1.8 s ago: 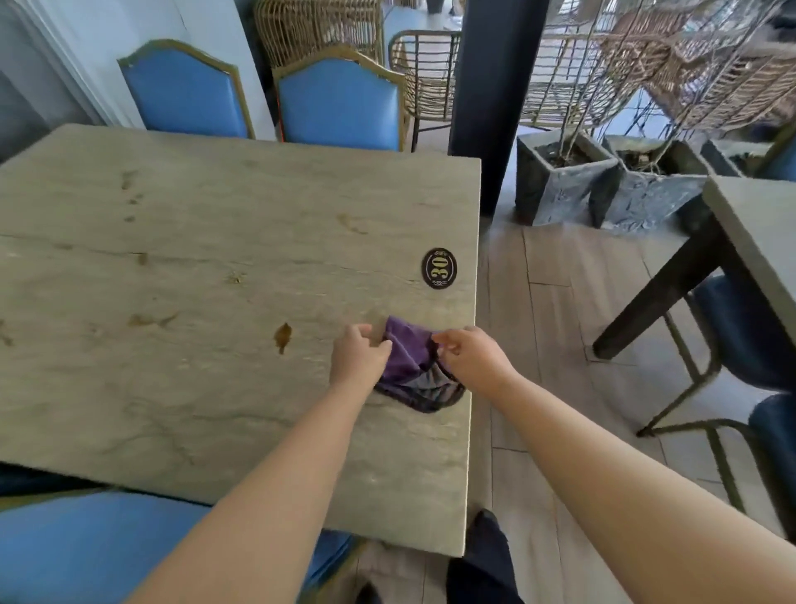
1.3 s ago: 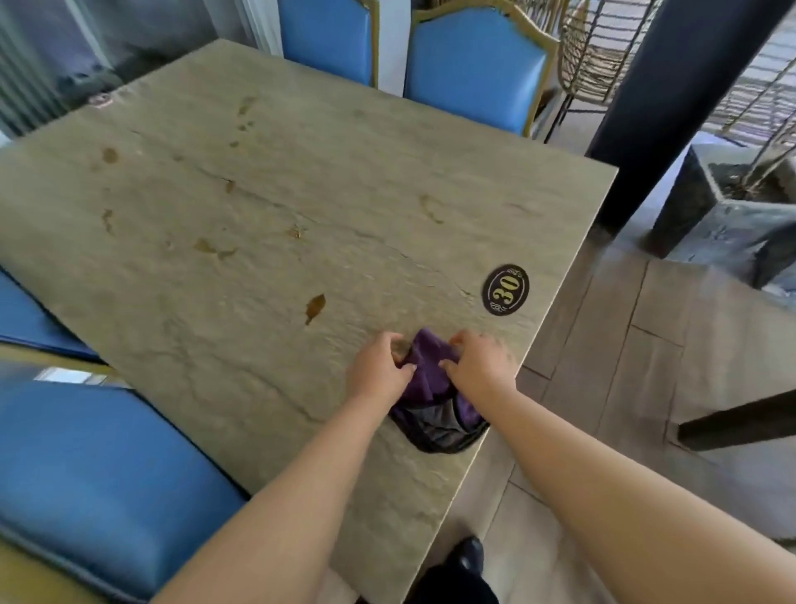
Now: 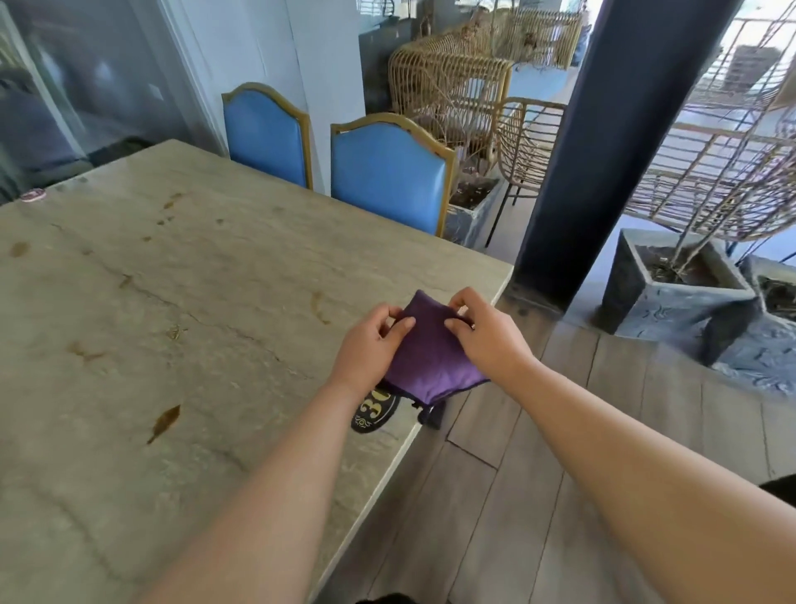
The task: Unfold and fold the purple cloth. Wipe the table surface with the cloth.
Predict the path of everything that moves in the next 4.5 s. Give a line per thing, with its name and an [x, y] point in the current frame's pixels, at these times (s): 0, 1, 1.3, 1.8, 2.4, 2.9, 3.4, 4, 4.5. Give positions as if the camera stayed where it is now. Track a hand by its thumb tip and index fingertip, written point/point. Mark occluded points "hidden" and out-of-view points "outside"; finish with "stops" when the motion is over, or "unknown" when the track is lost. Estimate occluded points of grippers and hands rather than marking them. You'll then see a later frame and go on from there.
purple cloth with black trim: [429, 351] [438, 276] [427, 244] [385, 241] [340, 304] [266, 317] [284, 323] [352, 314] [419, 319]
left hand: [409, 319]/[406, 321] [396, 273]/[382, 266] [393, 270]/[375, 257] [369, 276]/[351, 267] [298, 356]/[265, 354] [290, 362]/[248, 367] [292, 360]/[250, 362] [300, 355]/[264, 359] [350, 322]/[327, 320]
right hand: [450, 315]/[449, 306] [411, 287]/[407, 268] [398, 249]/[404, 231] [364, 257]/[357, 239] [340, 333]/[308, 326] [257, 350]/[226, 344] [283, 356]/[248, 359] [368, 342]/[335, 345] [430, 347]/[399, 346]

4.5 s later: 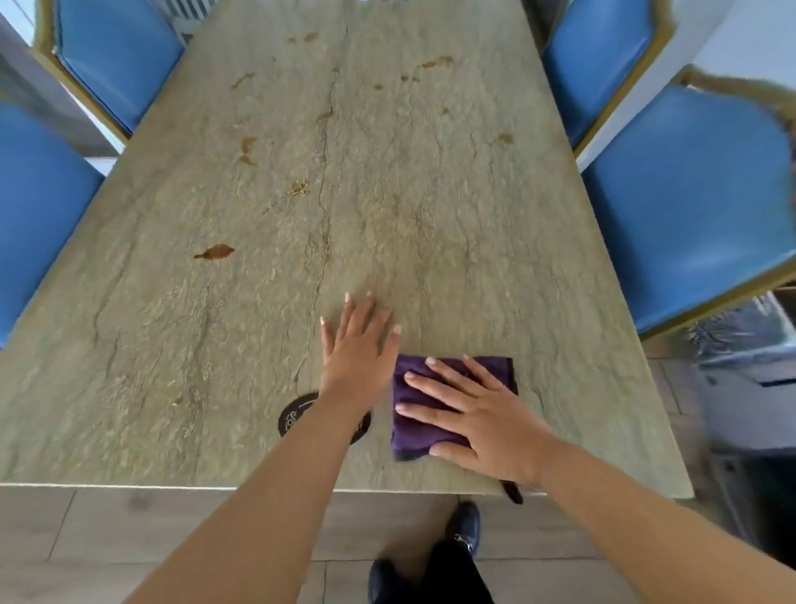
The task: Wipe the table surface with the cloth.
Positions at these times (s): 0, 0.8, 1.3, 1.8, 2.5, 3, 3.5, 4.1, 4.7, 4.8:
purple cloth with black trim: [453, 405] [563, 421] [550, 318] [483, 203] [502, 297] [524, 358] [546, 359] [615, 419] [537, 333] [579, 334]
left hand: [394, 325]/[387, 298] [462, 374]/[438, 320] [425, 285]/[411, 255] [418, 276]/[395, 240] [474, 268]/[447, 246] [578, 377]/[542, 321] [601, 355]/[554, 312] [656, 395]/[601, 362] [568, 306]/[518, 291] [611, 318]/[565, 293]
right hand: [431, 443]/[405, 402] [504, 407]/[527, 365] [496, 300]/[519, 270] [440, 202]/[444, 180] [545, 288]/[539, 260] [597, 327]/[577, 300] [622, 340]/[586, 313] [632, 343]/[593, 317] [572, 272]/[547, 256] [551, 250]/[530, 232]

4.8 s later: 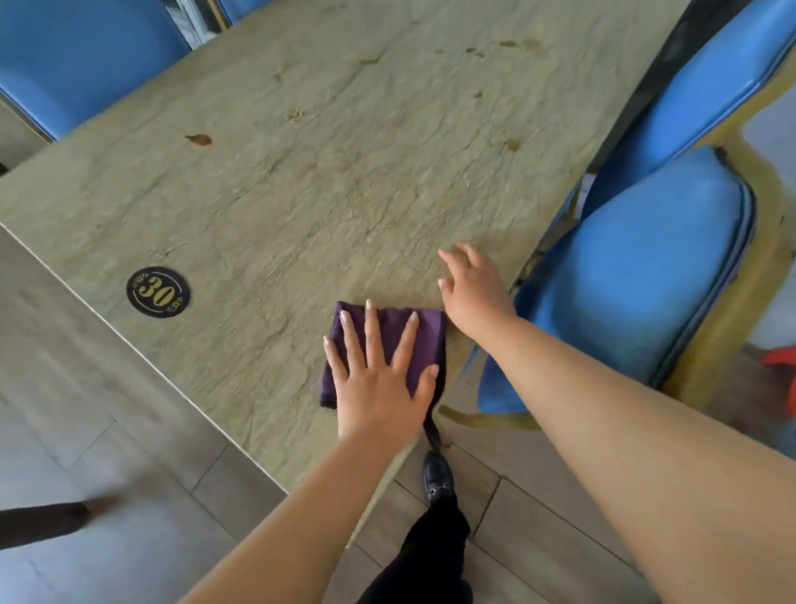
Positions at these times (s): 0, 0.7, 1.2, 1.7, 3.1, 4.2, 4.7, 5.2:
purple cloth with black trim: [384, 357] [418, 287] [421, 190] [422, 208] [475, 151] [502, 160] [486, 135] [531, 123]
left hand: [429, 364]/[406, 314] [459, 299]/[443, 258] [457, 171]/[422, 156] [454, 190]/[420, 174] [501, 129]/[463, 122] [468, 168]/[439, 161] [478, 157]/[440, 157] [476, 169]/[437, 161]
right hand: [443, 273]/[443, 247] [466, 210]/[446, 205] [486, 141]/[475, 128] [495, 140]/[482, 122] [506, 121]/[484, 115] [503, 135]/[477, 123] [471, 157]/[446, 139] [514, 145]/[489, 126]

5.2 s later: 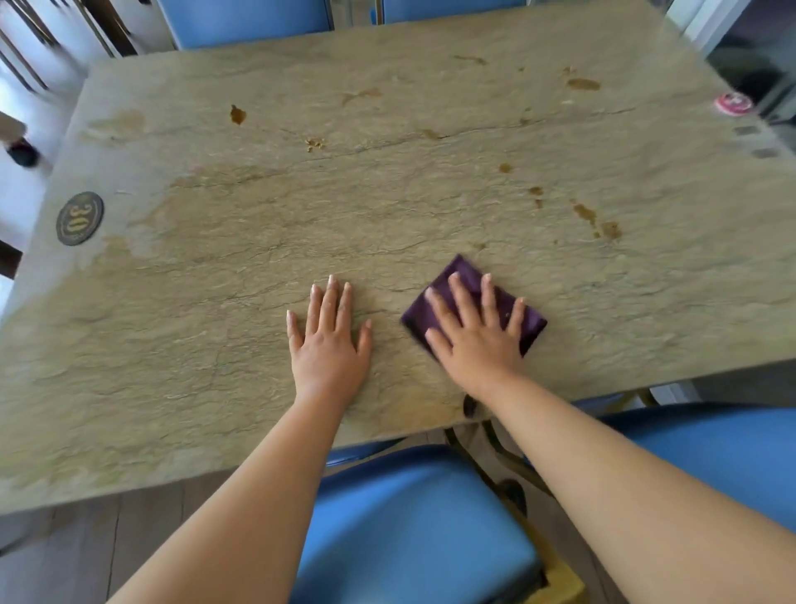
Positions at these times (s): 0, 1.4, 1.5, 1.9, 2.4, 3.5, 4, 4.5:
purple cloth with black trim: [474, 320] [583, 326] [613, 310] [603, 245] [612, 263] [742, 208] [791, 227] outside
left hand: [366, 321]/[344, 283] [496, 277]/[478, 248] [530, 270]/[515, 241] [548, 261]/[520, 237] [557, 261]/[523, 238] [691, 242]/[654, 219] [722, 231]/[692, 217] [754, 241]/[730, 208]
right hand: [429, 328]/[431, 288] [576, 369]/[539, 336] [608, 347]/[572, 317] [571, 267]/[557, 231] [572, 283]/[563, 244] [699, 211]/[697, 184] [757, 239]/[745, 209] outside/[791, 224]

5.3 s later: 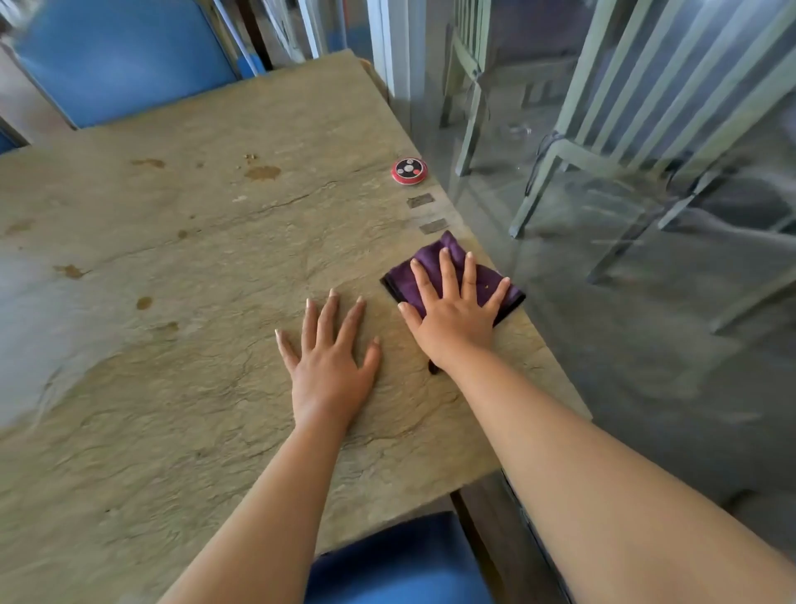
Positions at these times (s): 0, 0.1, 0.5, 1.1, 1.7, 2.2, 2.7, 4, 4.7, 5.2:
purple cloth with black trim: [453, 286] [444, 275] [328, 297] [289, 321] [165, 391] [112, 357] [94, 384] outside outside outside
left hand: [377, 338]/[359, 296] [368, 337]/[353, 295] [246, 362]/[232, 329] [204, 377]/[195, 343] [56, 425]/[58, 387] [12, 446]/[10, 398] [137, 379]/[149, 341] outside outside outside
right hand: [402, 299]/[418, 259] [393, 285]/[413, 247] [302, 331]/[282, 301] [268, 355]/[247, 321] [117, 439]/[110, 389] [65, 389]/[65, 347] [193, 407]/[192, 363] [61, 509]/[62, 454] outside/[9, 432] outside

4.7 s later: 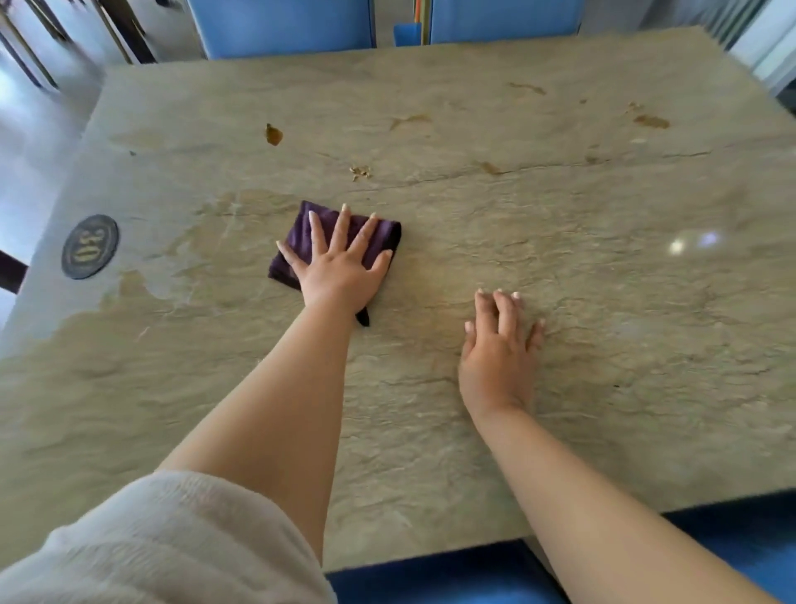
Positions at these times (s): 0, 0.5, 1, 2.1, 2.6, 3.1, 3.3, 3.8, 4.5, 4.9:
purple cloth with black trim: [337, 248] [277, 440] [208, 471] [177, 255] [173, 296] [186, 290] [240, 282] [218, 262] [184, 227] [183, 182]
left hand: [391, 251]/[374, 216] [318, 486]/[335, 427] [255, 518]/[268, 450] [223, 269]/[229, 234] [178, 344]/[217, 315] [143, 223]/[183, 213] [148, 219]/[180, 200] [139, 201]/[174, 167] [131, 151]/[160, 121] [171, 110]/[201, 90]
right hand: [472, 324]/[485, 295] [383, 398]/[380, 354] [329, 399]/[345, 356] [262, 343]/[293, 313] [258, 336]/[289, 316] [149, 272]/[205, 258] [210, 254]/[261, 249] [188, 260]/[218, 241] [181, 201]/[217, 196] [172, 170]/[204, 158]

